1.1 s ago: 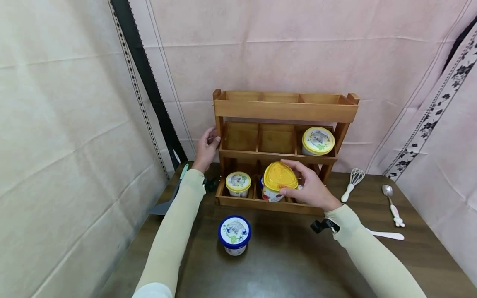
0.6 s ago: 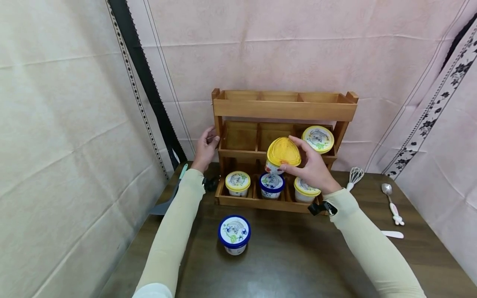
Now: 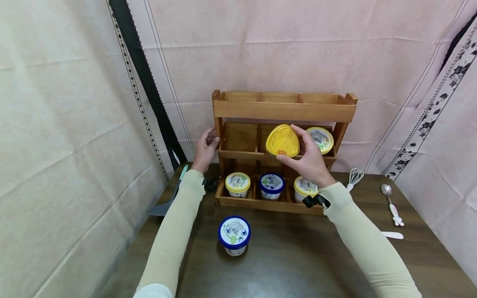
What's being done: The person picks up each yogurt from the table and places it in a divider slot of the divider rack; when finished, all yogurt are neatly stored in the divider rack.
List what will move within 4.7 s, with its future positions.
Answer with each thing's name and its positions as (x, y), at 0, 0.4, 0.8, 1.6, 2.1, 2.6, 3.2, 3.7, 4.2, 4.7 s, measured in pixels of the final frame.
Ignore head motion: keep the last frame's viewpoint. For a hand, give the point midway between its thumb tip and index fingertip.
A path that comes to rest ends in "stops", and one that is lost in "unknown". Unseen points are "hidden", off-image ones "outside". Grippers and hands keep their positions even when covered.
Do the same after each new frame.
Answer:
yogurt cup with yellow domed lid: (282, 142) (281, 139) (276, 139) stops
right hand: (283, 141) (281, 138) (276, 137) (278, 138) (282, 148) (274, 165) (255, 192) (240, 215) (235, 230) (235, 229)

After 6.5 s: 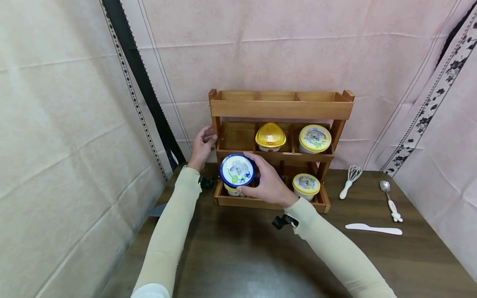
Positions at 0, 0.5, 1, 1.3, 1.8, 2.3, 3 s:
yogurt cup with blue-rimmed lid: (238, 171) (235, 153) (234, 141) (232, 137) stops
right hand: (238, 171) (236, 153) (234, 141) (233, 137) (233, 135) (233, 135) (232, 142)

